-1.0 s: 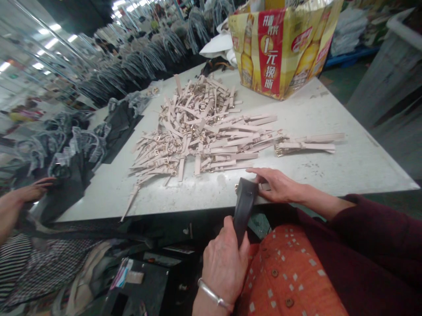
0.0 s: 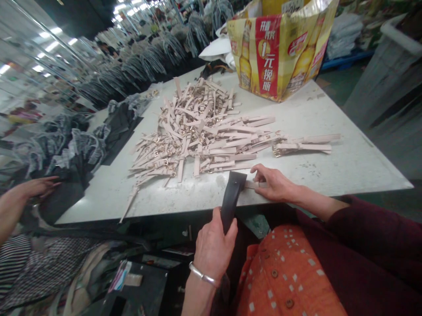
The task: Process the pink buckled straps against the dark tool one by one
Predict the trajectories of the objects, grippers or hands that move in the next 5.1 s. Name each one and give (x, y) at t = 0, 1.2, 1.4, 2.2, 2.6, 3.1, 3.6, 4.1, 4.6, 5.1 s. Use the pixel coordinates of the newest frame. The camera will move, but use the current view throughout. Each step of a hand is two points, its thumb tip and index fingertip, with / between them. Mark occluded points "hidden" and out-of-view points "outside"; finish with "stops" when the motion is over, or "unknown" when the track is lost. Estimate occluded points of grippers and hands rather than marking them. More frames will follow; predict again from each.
black electric trimmer: (230, 201) (223, 219) (226, 222) (236, 211) (223, 207) (229, 207) (217, 213) (212, 215) (215, 217) (226, 211)
pink buckled strap: (258, 185) (255, 193) (257, 193) (260, 189) (258, 187) (261, 188) (305, 154) (310, 146) stops
pink buckled strap: (233, 168) (233, 168) (233, 168) (233, 168) (233, 168) (233, 168) (233, 168) (232, 168) (260, 182) (255, 183)
left hand: (232, 219)/(226, 215) (221, 243)/(218, 236) (222, 245)/(220, 239) (231, 236)/(224, 230) (222, 228)/(218, 225) (228, 229)/(224, 226) (216, 237)/(214, 232) (212, 237)/(210, 231) (214, 240)/(211, 233) (226, 232)/(222, 227)
right hand: (260, 189)/(252, 174) (259, 195)/(257, 198) (258, 195)/(256, 197) (259, 195)/(246, 178) (259, 194)/(248, 175) (267, 192)/(253, 181) (308, 160)/(304, 154) (243, 172)/(240, 168) (277, 182)/(269, 180) (253, 187)/(249, 185)

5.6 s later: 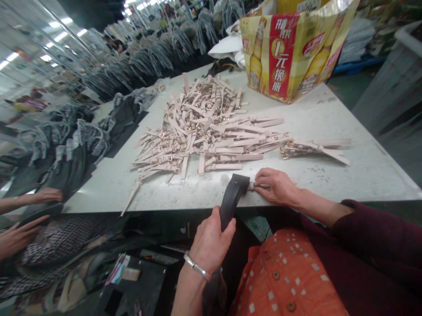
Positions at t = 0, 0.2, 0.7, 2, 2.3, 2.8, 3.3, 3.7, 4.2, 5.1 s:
black electric trimmer: (231, 202) (231, 202) (230, 204) (230, 204) (231, 199) (231, 212) (225, 207) (227, 214) (237, 210) (241, 195)
pink buckled strap: (260, 186) (259, 186) (259, 186) (260, 186) (261, 186) (262, 187) (260, 189) (261, 193) (265, 188) (268, 186)
left hand: (232, 219)/(226, 220) (232, 220)/(226, 221) (231, 221)/(225, 222) (233, 221)/(226, 222) (233, 216)/(225, 218) (233, 231)/(227, 232) (227, 225)/(223, 224) (226, 238)/(223, 234) (235, 232)/(229, 228) (239, 215)/(231, 214)
right hand: (258, 189)/(255, 189) (257, 189)/(257, 191) (253, 178)/(254, 179) (258, 188)/(251, 180) (260, 187)/(258, 185) (261, 188)/(259, 187) (262, 189)/(260, 190) (264, 193)/(262, 197) (264, 190)/(259, 183) (265, 191)/(259, 174)

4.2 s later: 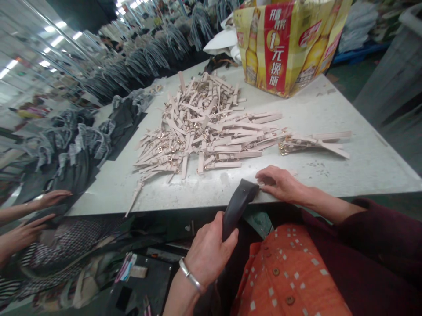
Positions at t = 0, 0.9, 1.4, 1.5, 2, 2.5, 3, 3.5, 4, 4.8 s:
black electric trimmer: (236, 208) (239, 193) (238, 197) (239, 192) (242, 204) (222, 205) (214, 212) (214, 218) (220, 213) (218, 211)
pink buckled strap: (263, 185) (267, 182) (266, 182) (266, 182) (269, 180) (286, 164) (320, 159) stops
pink buckled strap: (224, 165) (224, 165) (224, 165) (224, 165) (224, 165) (224, 165) (224, 165) (239, 178) (257, 186) (253, 186)
left hand: (234, 229)/(229, 226) (238, 213)/(230, 212) (236, 217)/(229, 218) (239, 211)/(231, 212) (239, 227)/(233, 224) (221, 226)/(220, 222) (215, 232)/(212, 226) (214, 239)/(212, 232) (220, 235)/(218, 226) (221, 232)/(216, 230)
right hand: (262, 187)/(257, 181) (264, 187)/(257, 172) (264, 188)/(258, 173) (264, 187)/(257, 173) (264, 186)/(257, 173) (286, 166)/(282, 156) (247, 170)/(241, 166) (251, 177)/(251, 177) (250, 190)/(245, 184) (243, 189)/(242, 189)

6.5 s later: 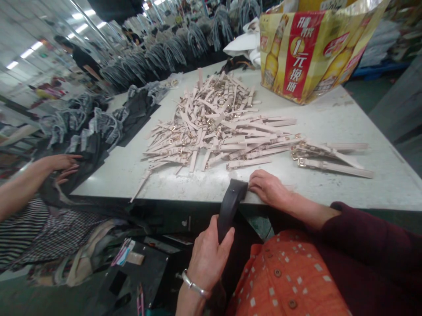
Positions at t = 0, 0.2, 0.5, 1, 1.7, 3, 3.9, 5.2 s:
black electric trimmer: (229, 208) (228, 209) (227, 211) (237, 213) (231, 202) (232, 197) (230, 211) (233, 213)
left hand: (230, 228)/(226, 228) (229, 230)/(225, 229) (229, 230)/(226, 229) (234, 236)/(232, 229) (231, 222)/(227, 218) (233, 217)/(227, 215) (229, 234)/(225, 228) (231, 236)/(228, 233)
right hand: (251, 188)/(251, 191) (251, 186)/(252, 188) (254, 179)/(254, 181) (261, 190)/(257, 181) (263, 189)/(258, 177) (263, 189)/(259, 179) (264, 188)/(261, 190) (255, 190)/(256, 191)

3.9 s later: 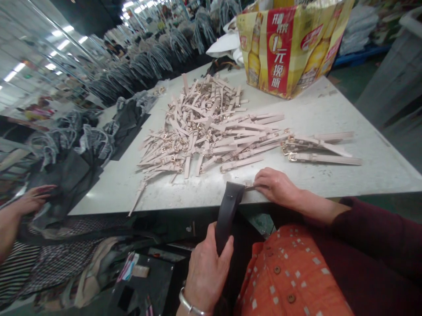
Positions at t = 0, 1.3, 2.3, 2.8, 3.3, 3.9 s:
black electric trimmer: (226, 214) (229, 216) (224, 221) (226, 208) (225, 214) (229, 225)
left hand: (226, 238)/(223, 232) (228, 239)/(226, 236) (223, 245)/(221, 239) (227, 229)/(222, 229) (227, 234)/(221, 234) (229, 249)/(226, 242)
right hand: (258, 187)/(255, 190) (250, 190)/(251, 190) (247, 185)/(249, 185) (250, 187)/(249, 187) (258, 194)/(254, 192) (257, 194)/(252, 188)

